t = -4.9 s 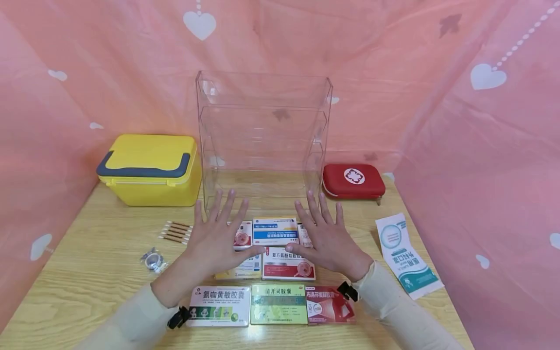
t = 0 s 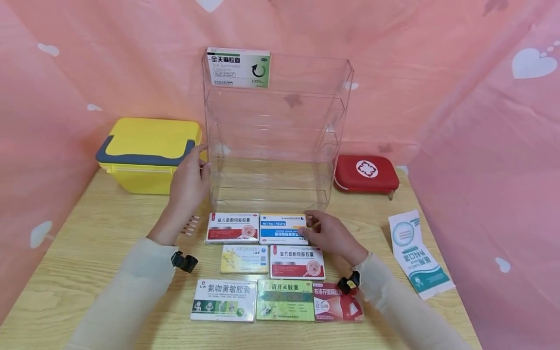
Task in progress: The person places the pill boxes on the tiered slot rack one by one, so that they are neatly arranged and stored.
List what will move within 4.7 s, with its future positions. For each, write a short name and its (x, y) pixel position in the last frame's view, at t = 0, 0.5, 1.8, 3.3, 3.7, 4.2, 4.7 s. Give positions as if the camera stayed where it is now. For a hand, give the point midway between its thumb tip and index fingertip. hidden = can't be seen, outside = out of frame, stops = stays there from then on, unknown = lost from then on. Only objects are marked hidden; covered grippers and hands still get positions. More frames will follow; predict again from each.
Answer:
blue, white and orange medicine box: (283, 228) (286, 226) (306, 136) (314, 66) stops
right hand: (309, 224) (312, 221) (342, 132) (348, 54) (360, 72) (332, 240) (325, 258)

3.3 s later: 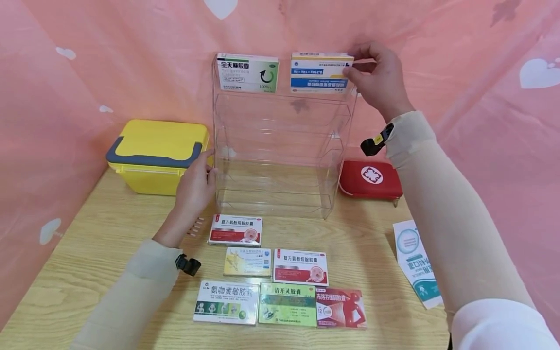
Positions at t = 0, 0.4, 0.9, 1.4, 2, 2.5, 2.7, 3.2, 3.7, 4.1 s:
red and white medicine box: (300, 266) (300, 266) (300, 266) (303, 264) (304, 245) (304, 254) (305, 255) (302, 240) (282, 190) (259, 113)
right hand: (355, 62) (366, 80) (335, 243) (327, 260) (329, 240) (331, 252) (332, 253) (336, 235) (315, 182) (297, 105)

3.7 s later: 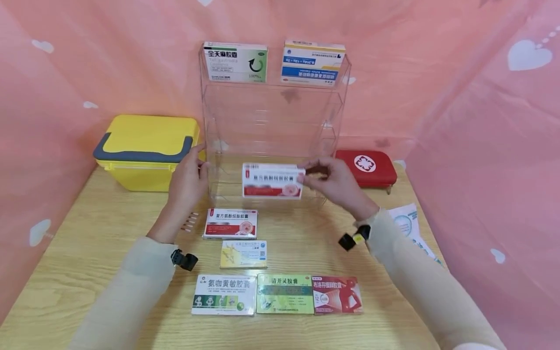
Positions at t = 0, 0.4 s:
red and white medicine box: (273, 182) (248, 104)
right hand: (307, 173) (286, 94)

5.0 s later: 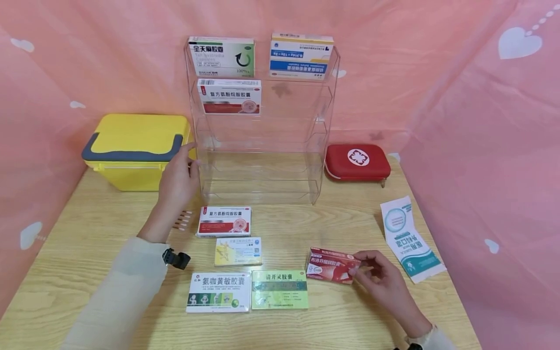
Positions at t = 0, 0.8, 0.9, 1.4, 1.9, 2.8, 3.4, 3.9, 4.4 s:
red medicine box: (333, 266) (323, 187) (319, 163) (309, 76) (299, 86) (298, 96) stops
right hand: (362, 263) (355, 182) (352, 158) (342, 68) (329, 72) (328, 82) (345, 89) (330, 91) (329, 166)

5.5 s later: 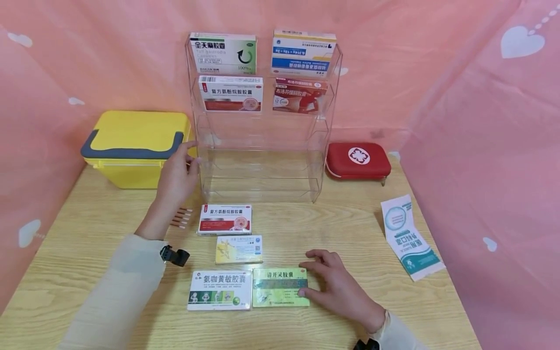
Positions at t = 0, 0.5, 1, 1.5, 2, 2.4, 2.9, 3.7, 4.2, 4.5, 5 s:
green medicine box: (281, 288) (283, 275) (285, 284) (265, 206) (233, 111) (225, 126) stops
right hand: (308, 280) (313, 269) (318, 280) (298, 200) (268, 109) (254, 116) (255, 121) (267, 180) (265, 243) (266, 246) (265, 240)

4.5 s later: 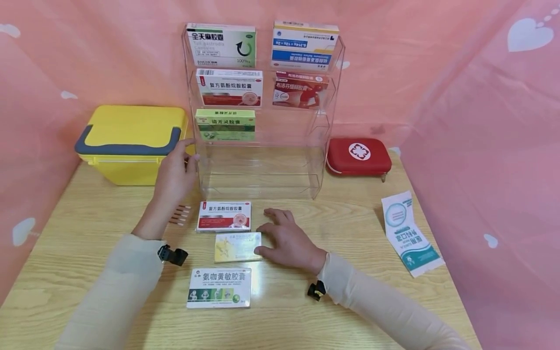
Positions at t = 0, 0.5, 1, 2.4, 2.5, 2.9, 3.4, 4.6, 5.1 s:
small yellow and white medicine box: (238, 247) (237, 242) (237, 248) (294, 121) (295, 122) (296, 123) (297, 123) stops
red and white medicine box: (224, 216) (224, 216) (224, 216) (224, 216) (224, 216) (224, 216) (224, 216) (224, 216) (228, 229)
right hand: (265, 243) (265, 237) (267, 245) (323, 116) (324, 118) (326, 121) (327, 121) (258, 212) (261, 221)

